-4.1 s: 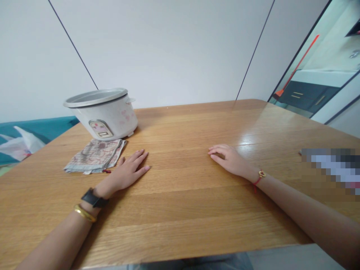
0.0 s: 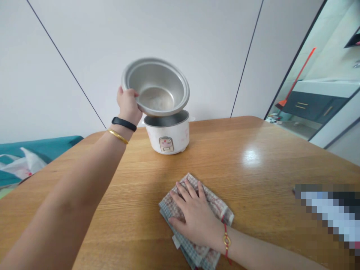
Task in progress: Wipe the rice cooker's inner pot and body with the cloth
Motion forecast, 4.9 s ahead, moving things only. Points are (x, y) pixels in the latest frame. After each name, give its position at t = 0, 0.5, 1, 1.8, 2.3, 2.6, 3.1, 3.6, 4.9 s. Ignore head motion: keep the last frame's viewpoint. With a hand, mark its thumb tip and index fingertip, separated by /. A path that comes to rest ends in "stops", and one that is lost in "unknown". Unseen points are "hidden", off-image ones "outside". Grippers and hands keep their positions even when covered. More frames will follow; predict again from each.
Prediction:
metal inner pot: (156, 88) (129, 161) (145, 168) (144, 164) (144, 162) (145, 164) (147, 169) (152, 164) (162, 167)
checkered cloth: (196, 219) (202, 207) (165, 188) (157, 198) (165, 172) (169, 174) (177, 158) (175, 166) (167, 163)
left hand: (135, 93)/(132, 87) (109, 177)/(96, 162) (131, 185)/(121, 171) unknown
right hand: (168, 220)/(170, 193) (195, 191)/(185, 177) (137, 196)/(146, 189) (145, 211)/(143, 199) (163, 181)/(155, 171) (158, 188)/(159, 183) (168, 169)/(165, 169) (172, 181)/(164, 176) (147, 165)/(145, 166)

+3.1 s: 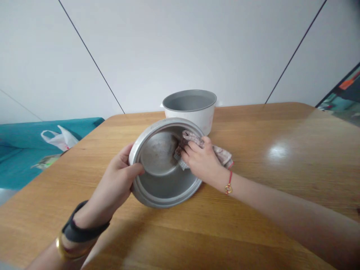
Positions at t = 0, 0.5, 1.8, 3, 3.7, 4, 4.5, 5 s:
metal inner pot: (168, 161) (170, 154) (184, 161) (188, 196) (177, 200) (172, 202) (144, 221) (98, 223)
checkered cloth: (198, 150) (195, 158) (189, 152) (223, 154) (210, 210) (224, 235) (178, 165) (206, 212)
left hand: (147, 170)/(148, 146) (158, 172)/(146, 160) (162, 178)/(160, 160) (157, 199)/(162, 170) unknown
right hand: (187, 161)/(183, 160) (191, 174)/(182, 167) (165, 154)/(163, 154) (210, 161)/(202, 154) outside/(186, 243) outside/(205, 268) (128, 268)/(121, 234) (229, 207)/(209, 185)

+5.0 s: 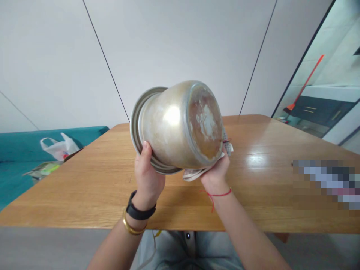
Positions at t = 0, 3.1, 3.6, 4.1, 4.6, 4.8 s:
white rice cooker body: (190, 117) (190, 117) (189, 117) (174, 119) (164, 133) (165, 134)
metal inner pot: (177, 127) hidden hidden (225, 127) stops
checkered cloth: (209, 167) (204, 174) (204, 174) (200, 174) (195, 139) (196, 148)
left hand: (147, 140)/(154, 133) (184, 126)/(179, 120) (177, 111)/(173, 111) (155, 124)/(152, 118) (163, 128)/(161, 114) (163, 128)/(159, 114)

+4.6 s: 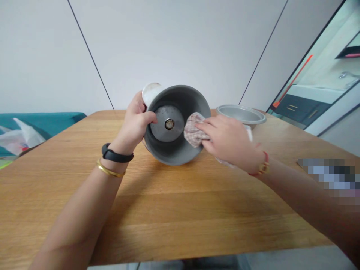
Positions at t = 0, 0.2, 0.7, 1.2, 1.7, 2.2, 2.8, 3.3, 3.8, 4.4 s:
white rice cooker body: (175, 124) (179, 125) (183, 124) (182, 122) (187, 124) (184, 123) (187, 124) (181, 119) (178, 127) (177, 127)
checkered cloth: (201, 133) (200, 144) (170, 123) (198, 82) (182, 109) (185, 136) (212, 126) (211, 137) (217, 119) (204, 121)
left hand: (163, 117)/(159, 95) (163, 116)/(157, 95) (171, 108)/(163, 96) (168, 113)/(160, 95) (170, 113)/(163, 94) (165, 113)/(160, 97) (168, 118)/(166, 98) (161, 117)/(155, 99) (156, 117)/(150, 115) (151, 105)/(154, 117)
right hand: (204, 137)/(197, 129) (182, 145)/(184, 145) (164, 103)/(159, 106) (196, 98)/(192, 78) (175, 110)/(173, 106) (179, 141)/(174, 141) (191, 137)/(191, 138) (210, 135)/(197, 132) (217, 117)/(219, 102) (203, 135)/(194, 119)

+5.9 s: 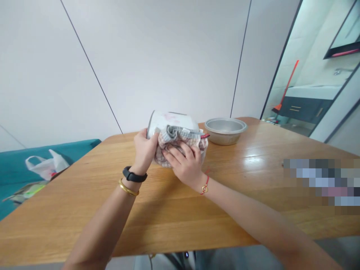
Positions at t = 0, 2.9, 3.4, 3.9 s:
white rice cooker body: (175, 130) (174, 144) (168, 144) (170, 145)
checkered cloth: (180, 144) (201, 128) (184, 138) (211, 141)
left hand: (160, 133)/(158, 137) (143, 130)/(157, 130) (142, 133)/(153, 132) (141, 140)/(150, 140)
right hand: (172, 162)/(160, 152) (201, 123)/(196, 124) (173, 149)/(181, 136) (208, 129)/(212, 123)

